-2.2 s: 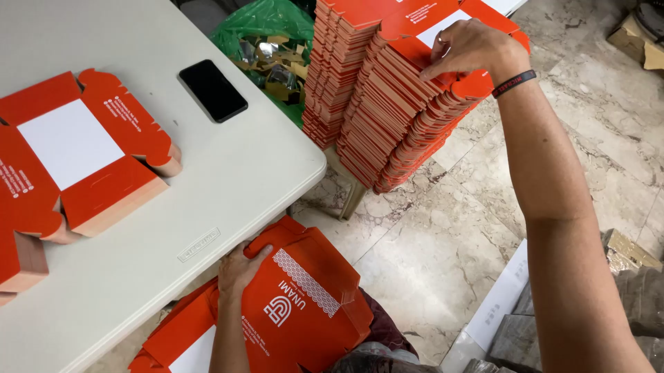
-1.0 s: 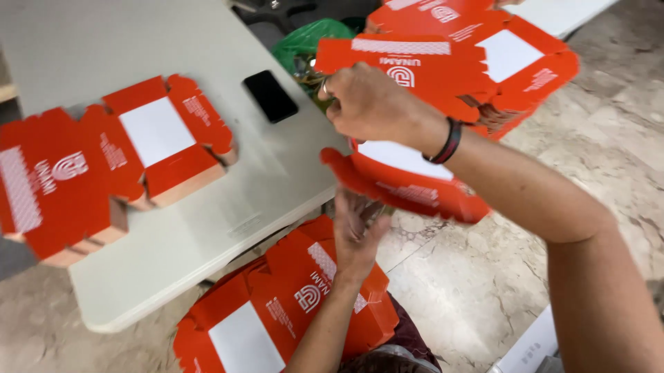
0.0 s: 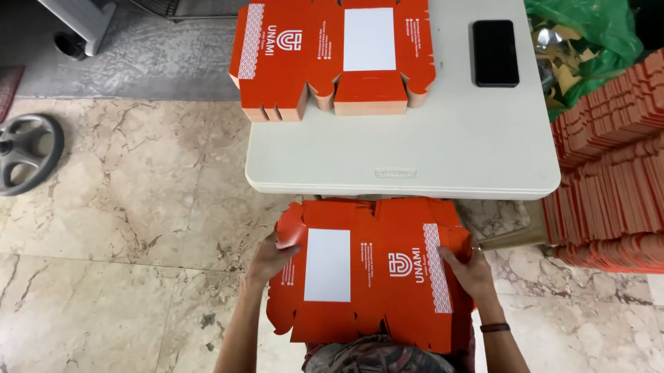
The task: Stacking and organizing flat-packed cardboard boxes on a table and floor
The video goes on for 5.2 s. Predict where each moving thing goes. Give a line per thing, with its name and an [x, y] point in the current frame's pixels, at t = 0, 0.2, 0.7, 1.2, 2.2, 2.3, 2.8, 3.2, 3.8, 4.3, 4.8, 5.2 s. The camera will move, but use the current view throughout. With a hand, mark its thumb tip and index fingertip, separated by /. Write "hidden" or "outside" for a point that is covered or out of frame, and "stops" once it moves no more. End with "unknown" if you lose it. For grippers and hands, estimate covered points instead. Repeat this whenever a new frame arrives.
stack of flat red box blanks: [371, 267] [368, 271] [366, 285] [348, 282] [390, 100] [404, 88] [401, 61] [396, 93] [408, 68] outside [328, 23] [332, 28]
left hand: [299, 252]/[292, 233] [296, 237]/[271, 229] [290, 284]/[291, 270] [277, 290]/[278, 285] [248, 141]/[232, 119] [278, 113]/[266, 96] [286, 108]/[246, 77] [292, 121]/[254, 85] [280, 112]/[268, 96] outside [241, 21]/[240, 13] [241, 27]/[232, 27]
right hand: [439, 250]/[469, 242] [440, 239]/[464, 242] [436, 258]/[432, 255] [403, 248]/[407, 256] [556, 123]/[578, 96] [556, 119]/[584, 86] [545, 101]/[580, 72] [536, 133]/[549, 113] [562, 92]/[573, 66] outside [424, 9]/[425, 15] [420, 4]/[431, 32]

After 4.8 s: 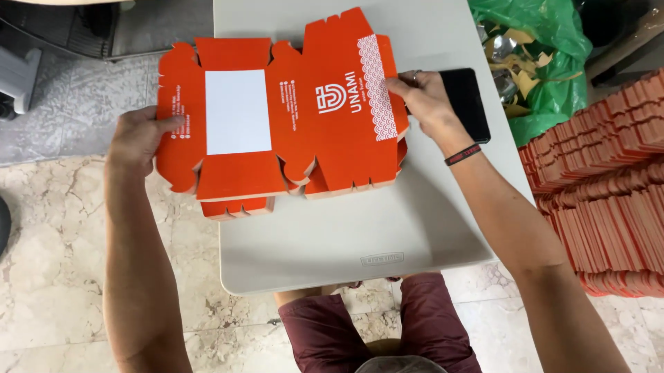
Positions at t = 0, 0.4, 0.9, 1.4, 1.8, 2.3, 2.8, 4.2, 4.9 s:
stack of flat red box blanks: [282, 107] [288, 108] [290, 108] [287, 108] [289, 110] [295, 111] [281, 116] [292, 106] [292, 106]
left hand: [184, 126]/[180, 113] [185, 126]/[175, 121] [193, 124]/[179, 124] [193, 120]/[174, 127] [173, 155]/[148, 152] [251, 141]/[224, 115] [414, 30]/[386, 51] outside outside
right hand: [384, 85]/[386, 86] [380, 82]/[395, 103] [366, 98]/[390, 109] [369, 91]/[394, 100] [463, 186]/[443, 184] [455, 233]/[449, 221] [451, 220]/[445, 204] outside outside

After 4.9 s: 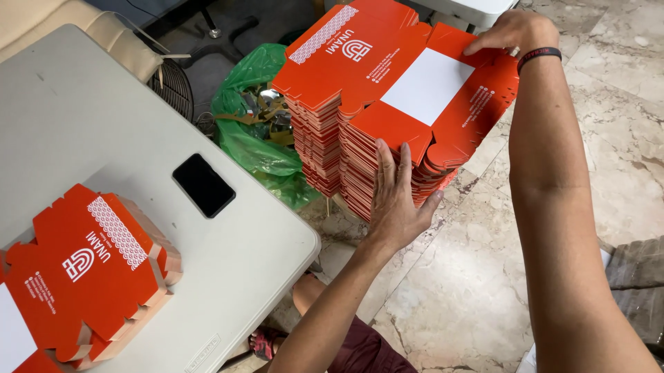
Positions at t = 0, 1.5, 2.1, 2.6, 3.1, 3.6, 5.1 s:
stack of flat red box blanks: [389, 70] [413, 76] [404, 179] [396, 178] [348, 205] [114, 294] outside
left hand: [441, 192]/[403, 143] [391, 194]/[361, 152] [325, 248]/[329, 239] [299, 214]/[310, 210] [242, 259]/[235, 251] outside outside
right hand: [464, 52]/[496, 46] [511, 43]/[526, 48] [418, 297]/[408, 291] [467, 111]/[501, 119] [478, 134]/[502, 168] [247, 209]/[259, 207] [159, 264]/[150, 232]

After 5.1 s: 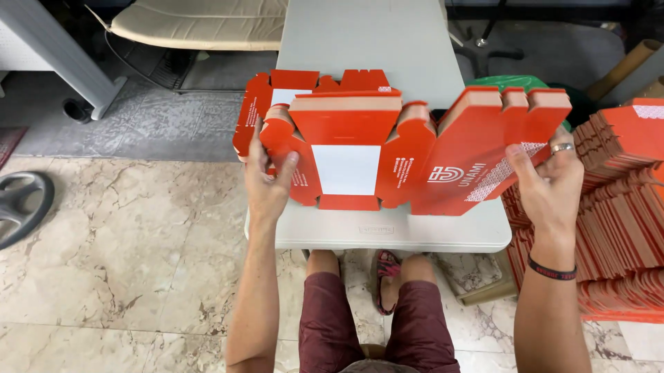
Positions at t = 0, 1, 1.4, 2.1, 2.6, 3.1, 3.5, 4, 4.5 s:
left hand: [296, 153]/[263, 122] [308, 169]/[292, 150] [307, 165]/[289, 138] [311, 172]/[297, 155] [311, 173]/[301, 166] [313, 176]/[299, 160] [316, 180]/[300, 159] [314, 176]/[296, 156] [319, 179]/[296, 156]
right hand: [515, 146]/[531, 123] [495, 162]/[513, 129] [493, 162]/[514, 128] [496, 154]/[510, 129] [491, 161]/[505, 130] [484, 159]/[499, 136] [487, 163]/[503, 135] [482, 154]/[501, 128] [486, 153]/[507, 132]

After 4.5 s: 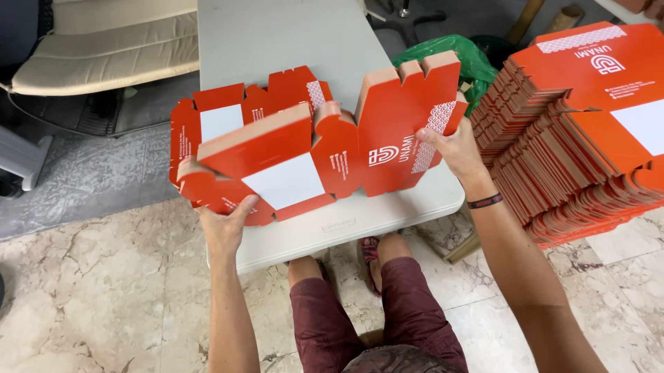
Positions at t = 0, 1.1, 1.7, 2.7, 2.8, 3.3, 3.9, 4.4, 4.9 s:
left hand: [260, 198]/[230, 182] [249, 200]/[210, 190] [247, 197]/[206, 189] [233, 200]/[190, 188] [229, 197]/[175, 183] [272, 136]/[257, 103] [275, 140]/[258, 103] [273, 137]/[255, 99] [276, 146]/[257, 105]
right hand: [411, 128]/[425, 103] [432, 122]/[446, 105] [436, 124]/[447, 110] [428, 118]/[450, 101] [427, 118]/[451, 100] [429, 118]/[455, 100] [430, 119]/[456, 105] [433, 131]/[471, 125] [448, 158]/[463, 131]

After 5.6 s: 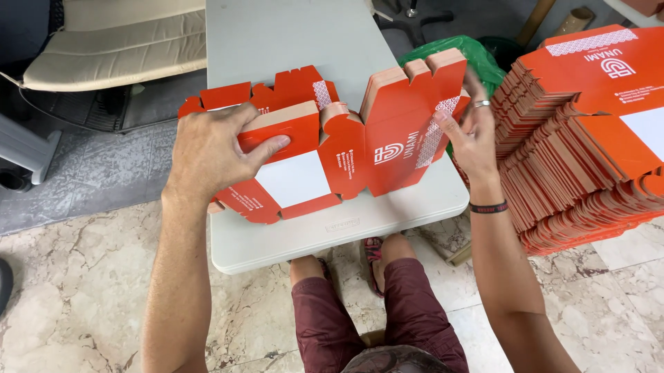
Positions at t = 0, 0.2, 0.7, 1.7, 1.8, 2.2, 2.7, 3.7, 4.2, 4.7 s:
stack of flat red box blanks: [340, 150] [339, 148] [340, 157] [345, 154] [348, 153] [347, 148] [344, 147] [349, 153] [336, 179] [340, 347]
left hand: [284, 138]/[254, 125] [255, 157]/[233, 129] [243, 205]/[220, 184] [260, 195]/[231, 179] [258, 197]/[234, 183] [263, 192]/[247, 183] [266, 193]/[250, 187] [259, 192]/[226, 180] [254, 231]/[247, 267] outside
right hand: [439, 110]/[470, 70] [442, 114]/[462, 74] [451, 129]/[458, 116] [454, 124]/[452, 113] [445, 116]/[438, 108] [447, 110]/[445, 111] [432, 119]/[444, 88] [436, 126]/[446, 96] [428, 150]/[445, 170] [394, 299]/[415, 306]

